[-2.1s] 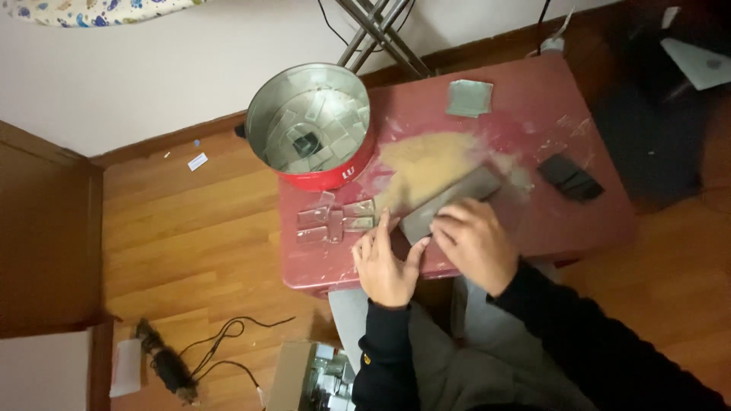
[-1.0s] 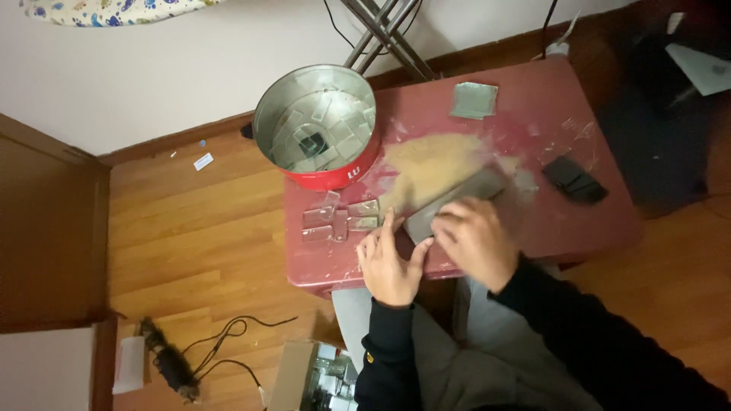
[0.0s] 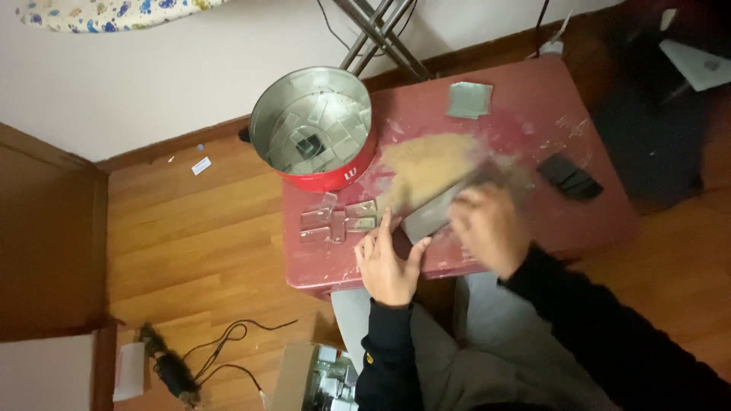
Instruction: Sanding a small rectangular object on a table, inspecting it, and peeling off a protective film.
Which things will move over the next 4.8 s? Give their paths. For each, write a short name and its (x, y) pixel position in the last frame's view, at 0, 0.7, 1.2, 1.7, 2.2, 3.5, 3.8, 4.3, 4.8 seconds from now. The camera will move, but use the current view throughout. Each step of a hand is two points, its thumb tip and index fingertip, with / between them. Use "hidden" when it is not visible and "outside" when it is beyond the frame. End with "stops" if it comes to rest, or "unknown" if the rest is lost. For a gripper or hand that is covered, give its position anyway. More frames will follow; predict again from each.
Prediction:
small clear rectangular glass plate: hidden hidden hidden (457, 215) hidden (470, 265) (480, 271) (497, 308) (488, 350)
left hand: (432, 241)/(389, 210) (432, 240)/(389, 208) (434, 239)/(390, 208) (436, 241)/(391, 211) (439, 240)/(394, 209) (428, 236)/(425, 230) (473, 264)/(462, 238) (484, 299)/(485, 280) (482, 349)/(482, 345)
right hand: (450, 217)/(450, 213) (466, 203)/(468, 206) (448, 223)/(449, 222) (447, 225)/(445, 224) (497, 176)/(496, 174) (465, 244)/(467, 273) (477, 246)/(481, 277) (487, 278)/(501, 307) (488, 334)/(482, 350)

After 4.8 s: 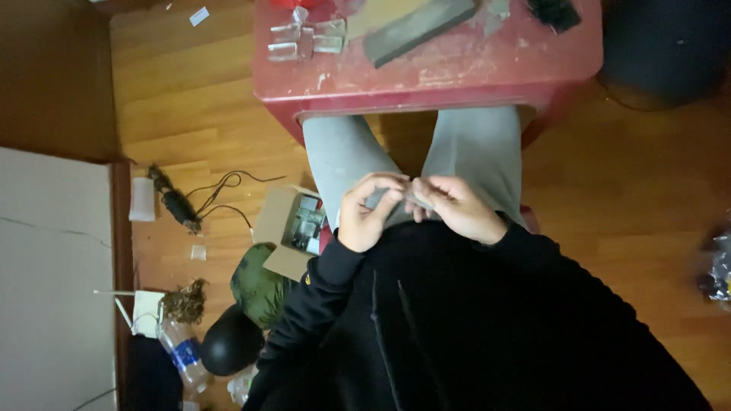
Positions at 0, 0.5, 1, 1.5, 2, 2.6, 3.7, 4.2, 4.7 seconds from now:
small clear rectangular glass plate: (412, 196) (412, 211) (410, 216) (414, 217) (405, 211) (406, 216) (398, 214) (408, 202) (401, 210)
left hand: (404, 191)/(405, 189) (410, 211)/(409, 207) (406, 215)/(405, 212) (396, 212)/(396, 210) (402, 207)/(403, 209) (402, 215)/(403, 215) (404, 217)/(398, 209) (384, 204)/(384, 198) (371, 204)/(381, 201)
right hand: (417, 184)/(409, 201) (416, 213)/(413, 209) (416, 221)/(415, 215) (430, 220)/(430, 216) (416, 215)/(413, 207) (410, 214)/(412, 214) (412, 209)/(416, 208) (422, 201)/(425, 201) (416, 210)/(419, 210)

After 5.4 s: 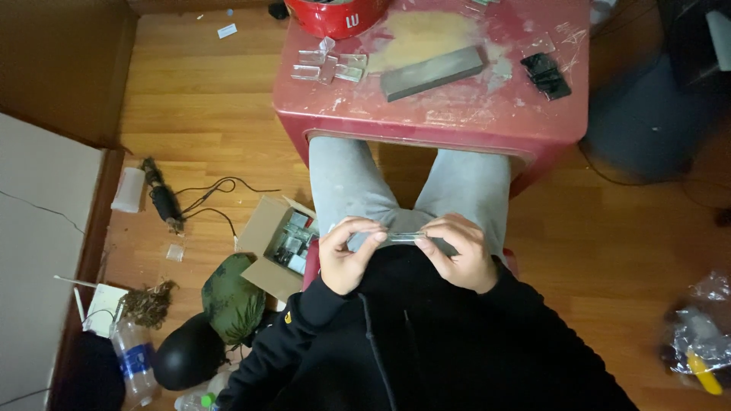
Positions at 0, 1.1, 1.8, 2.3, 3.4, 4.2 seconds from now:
left hand: (386, 233)/(380, 229) (401, 241)/(403, 238) (412, 250)/(415, 231) (407, 251)/(405, 229) (401, 244)/(402, 229) (398, 245)/(393, 233)
right hand: (418, 236)/(419, 237) (419, 237)/(420, 236) (416, 243)/(419, 245) (412, 245)/(413, 244) (411, 246)/(413, 245) (405, 258)/(409, 222)

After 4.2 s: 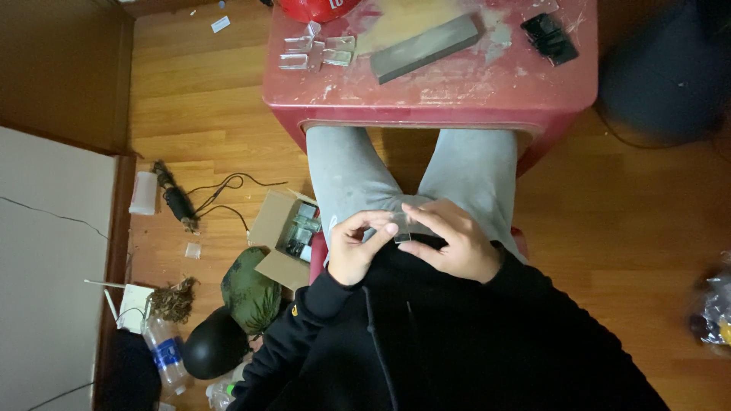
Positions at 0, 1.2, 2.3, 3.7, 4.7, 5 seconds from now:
small clear rectangular glass plate: (404, 226) (418, 183) (428, 57) (412, 81) (415, 82) (440, 71)
left hand: (397, 229)/(391, 217) (402, 185)/(419, 188) (383, 94)/(368, 73) (379, 94)/(366, 77) stops
right hand: (402, 244)/(404, 207) (416, 205)/(421, 175) (413, 77)/(416, 64) (395, 93)/(398, 86) (398, 97)/(399, 90) (421, 84)/(431, 82)

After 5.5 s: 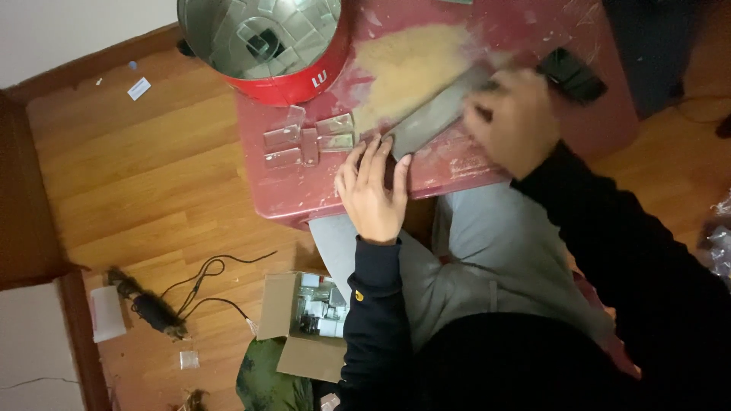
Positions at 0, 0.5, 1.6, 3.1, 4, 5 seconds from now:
small clear rectangular glass plate: (483, 91) (455, 109) (436, 112) (442, 116) (431, 107) (427, 115)
left hand: (408, 157)/(389, 141) (407, 157)/(388, 140) (409, 158)/(369, 130) (406, 157)/(365, 129) stops
right hand: (471, 104)/(472, 99) (439, 126)/(442, 117) (420, 130)/(421, 125) (425, 139)/(426, 130) (415, 127)/(413, 118) (411, 135)/(412, 126)

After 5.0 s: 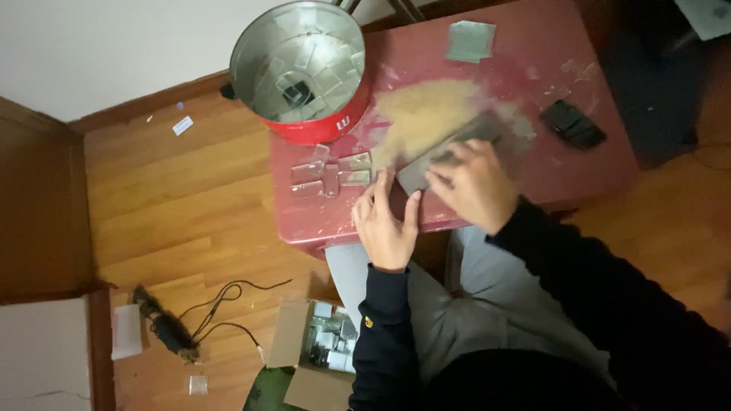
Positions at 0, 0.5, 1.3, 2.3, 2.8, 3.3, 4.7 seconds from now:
small clear rectangular glass plate: (444, 159) (448, 160) (449, 156) (456, 142) (471, 141) (448, 154) (473, 142)
right hand: (429, 176)/(430, 169) (432, 175)/(432, 170) (434, 174)/(436, 165) (439, 159)/(448, 158) (456, 157)/(460, 153) (434, 168)/(436, 161) (459, 158)/(462, 159)

